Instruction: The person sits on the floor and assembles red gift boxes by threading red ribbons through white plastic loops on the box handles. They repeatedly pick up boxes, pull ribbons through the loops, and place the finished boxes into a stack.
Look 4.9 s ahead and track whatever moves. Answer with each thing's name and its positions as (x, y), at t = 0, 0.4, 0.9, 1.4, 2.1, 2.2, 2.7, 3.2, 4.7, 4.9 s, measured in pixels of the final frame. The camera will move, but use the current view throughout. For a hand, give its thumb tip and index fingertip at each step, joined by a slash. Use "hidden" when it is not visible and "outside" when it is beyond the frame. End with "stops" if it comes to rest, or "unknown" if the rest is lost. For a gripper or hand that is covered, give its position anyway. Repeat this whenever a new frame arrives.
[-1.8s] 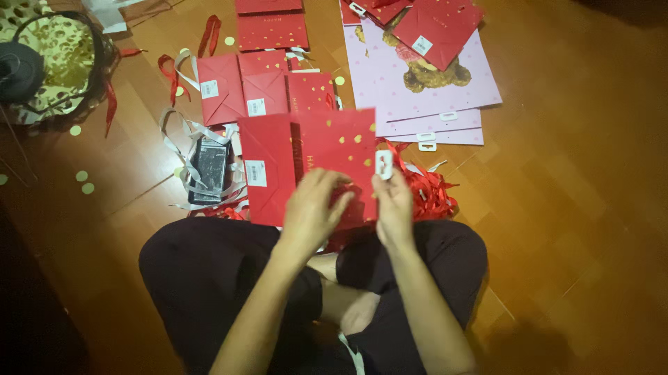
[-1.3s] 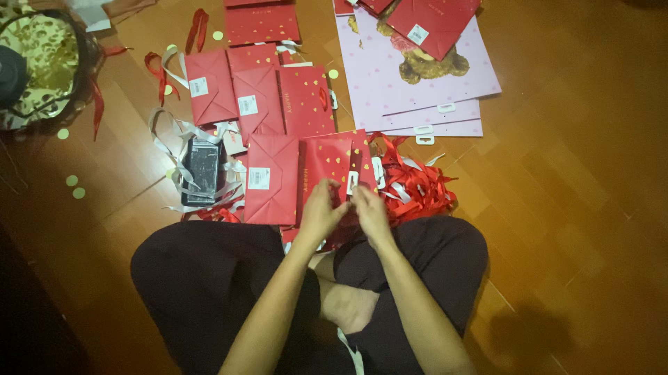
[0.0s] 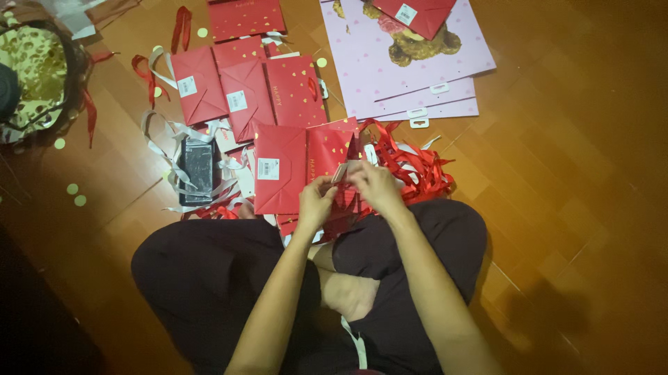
red ribbon handle: hidden hidden hidden (339, 178) (324, 149) (322, 150) (345, 182) (340, 194) (333, 187) (333, 181)
left hand: (336, 187)/(335, 179) (339, 187)/(339, 180) (339, 182)/(339, 179) (328, 175)/(328, 174) (281, 126)/(287, 126) (281, 126)/(286, 126) (352, 146)/(347, 147) (339, 155)/(340, 152) (311, 144)/(332, 162) (312, 147)/(332, 163)
right hand: (353, 174)/(353, 172) (345, 183)/(350, 181) (346, 182)/(349, 181) (346, 182)/(345, 173) (348, 180)/(354, 162) (353, 175)/(352, 167) (338, 188)/(344, 174) (357, 171)/(366, 151) (362, 175)/(358, 167) (365, 170)/(363, 166)

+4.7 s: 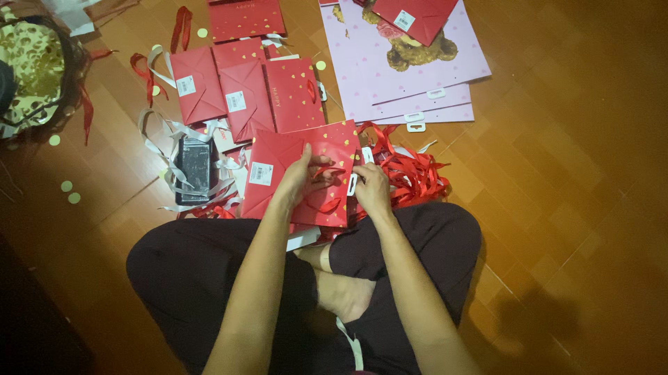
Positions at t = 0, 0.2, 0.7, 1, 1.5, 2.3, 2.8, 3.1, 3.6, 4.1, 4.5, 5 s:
red gift bag with gold hearts: (301, 174) (300, 174) (297, 175) (297, 175) (301, 174) (303, 173) (300, 172) (298, 174) (299, 176) (288, 172) (274, 163) (262, 103)
red ribbon handle: (329, 187) (328, 182) (329, 186) (328, 183) (339, 184) (381, 166) (383, 167) hidden hidden hidden hidden hidden
left hand: (308, 145)/(328, 163) (309, 148)/(328, 164) (328, 164)/(333, 170) (325, 161)/(332, 167) (322, 159)/(332, 168) (339, 174)/(338, 172) (346, 197)/(337, 178) (335, 193)/(332, 171) (326, 202)/(324, 169) (308, 198)/(297, 157) (288, 186)/(283, 163) (300, 178)/(302, 168)
right hand: (358, 176)/(354, 168) (361, 171)/(359, 167) (349, 177)/(346, 169) (349, 176)/(349, 171) (379, 162)/(378, 162) (428, 161)/(427, 159) (402, 155)/(396, 155) (347, 181)/(345, 178) (332, 203)/(324, 184) (317, 228)/(352, 171) (320, 186)/(323, 156) (336, 126)/(346, 107)

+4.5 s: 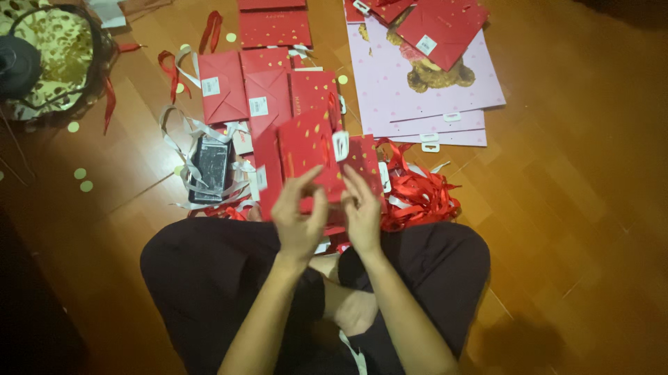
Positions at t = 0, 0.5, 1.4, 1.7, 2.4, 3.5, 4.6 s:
red gift bag with gold hearts: (301, 165) (290, 106) stops
red gift bag with gold hearts: (357, 165) (357, 165) (331, 180) (330, 181) (331, 180) (325, 181) (323, 180)
left hand: (319, 186)/(318, 164) (324, 181)/(327, 171) (365, 199)/(368, 192) (364, 200)/(367, 192) (364, 197)/(366, 190) (357, 195)/(358, 192) (360, 193)/(362, 187)
right hand: (342, 191)/(348, 162) (359, 135)/(369, 118) (432, 143)/(413, 141) (452, 155)/(450, 152) (391, 168)/(393, 168) (370, 188)/(370, 186) (366, 190)/(368, 181)

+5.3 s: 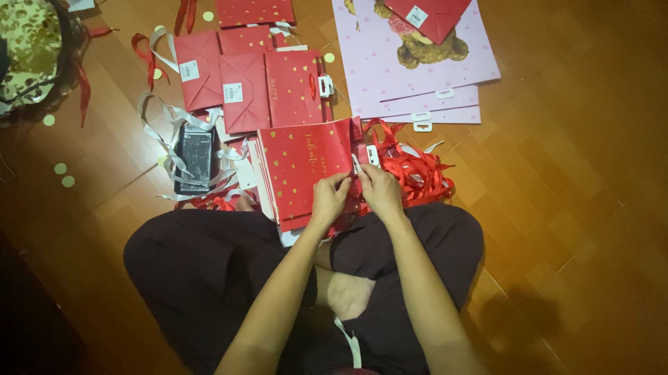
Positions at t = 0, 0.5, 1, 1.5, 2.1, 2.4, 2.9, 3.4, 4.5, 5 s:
dark red heart tag: hidden hidden hidden hidden hidden hidden hidden (381, 141) (332, 148) (333, 163)
dark red heart tag: hidden hidden hidden hidden hidden hidden hidden hidden (335, 150) (338, 165)
left hand: (348, 178)/(347, 172) (351, 180)/(347, 172) (354, 179)/(350, 175) (355, 180)/(351, 176) (355, 181)/(350, 177) (355, 181)/(350, 177) (355, 181)/(350, 178) (355, 182)/(351, 178) (327, 160)/(320, 155) (335, 171)/(324, 153)
right hand: (361, 172)/(361, 166) (406, 140)/(402, 138) (381, 159)/(392, 138) (381, 156)/(391, 143) (394, 150)/(397, 145) (382, 158)/(386, 145) (379, 157)/(387, 147) (387, 148)/(395, 143) (431, 145)/(461, 132) (358, 177)/(359, 172)

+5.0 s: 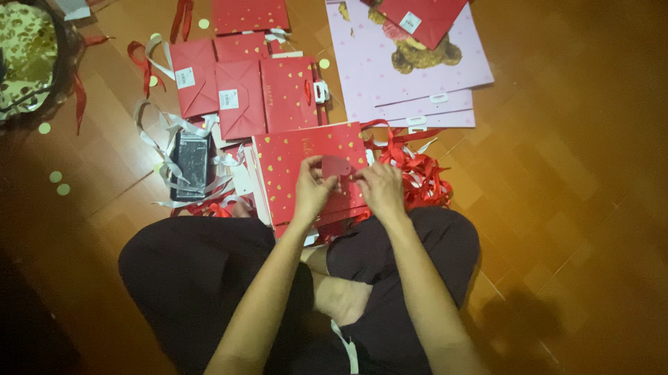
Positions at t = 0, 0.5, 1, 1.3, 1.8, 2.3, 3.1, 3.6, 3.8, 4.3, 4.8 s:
red ribbon handle: (354, 178) hidden hidden hidden hidden (353, 177) (337, 164) (337, 168) (337, 162) (341, 160) (331, 158)
dark red heart tag: (333, 166) (318, 164) stops
dark red heart tag: (337, 168) (345, 178) (344, 178) (347, 182) (346, 182) (347, 185) (350, 192) (350, 192) (350, 192) (350, 192) (342, 184)
left hand: (334, 174)/(323, 156) (339, 173)/(337, 163) (340, 174)/(339, 166) (344, 179)/(342, 166) (352, 177)/(346, 173) (349, 177)/(344, 176) (298, 147)/(300, 148) (286, 148)/(288, 151) (292, 148)/(292, 151) (303, 151)/(302, 143) (307, 142)/(302, 145)
right hand: (357, 180)/(359, 175) (365, 172)/(362, 167) (360, 178)/(360, 162) (360, 179)/(358, 158) (359, 180)/(356, 160) (356, 184)/(354, 171) (359, 183)/(361, 176) (361, 180)/(363, 179) (364, 174)/(367, 173) (368, 166)/(368, 167) (354, 183)/(357, 175)

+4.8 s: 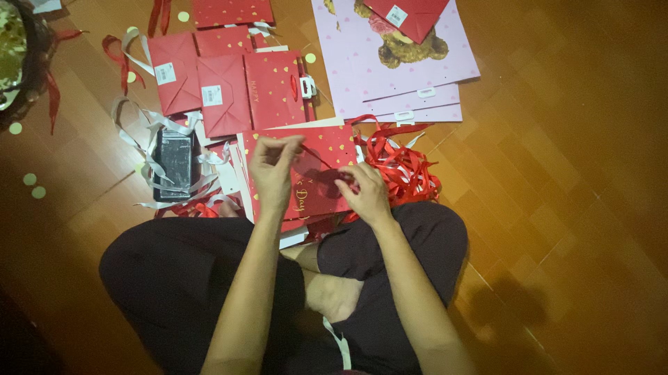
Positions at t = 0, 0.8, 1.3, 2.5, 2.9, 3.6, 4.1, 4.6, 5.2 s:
red ribbon handle: (318, 158) (339, 165) (341, 179) (339, 196) (338, 196) (331, 202) (329, 200) (367, 164) (370, 166)
dark red heart tag: (330, 184) (339, 192) (332, 202) (332, 202) (332, 202) (332, 202) (332, 202) (332, 202) hidden
left hand: (293, 143)/(288, 146) (326, 141)/(320, 141) (345, 149)/(347, 134) (335, 168)/(334, 166) (333, 167)/(331, 165) (334, 168)/(333, 164) (330, 154)/(332, 161) (314, 154)/(325, 164) (346, 198)/(333, 179)
right hand: (342, 183)/(345, 175) (351, 181)/(352, 175) (344, 196)/(342, 188) (358, 173)/(359, 161) (352, 180)/(354, 162) (349, 171)/(346, 162) (347, 174)/(346, 168) (395, 157)/(393, 158) (400, 151)/(395, 152)

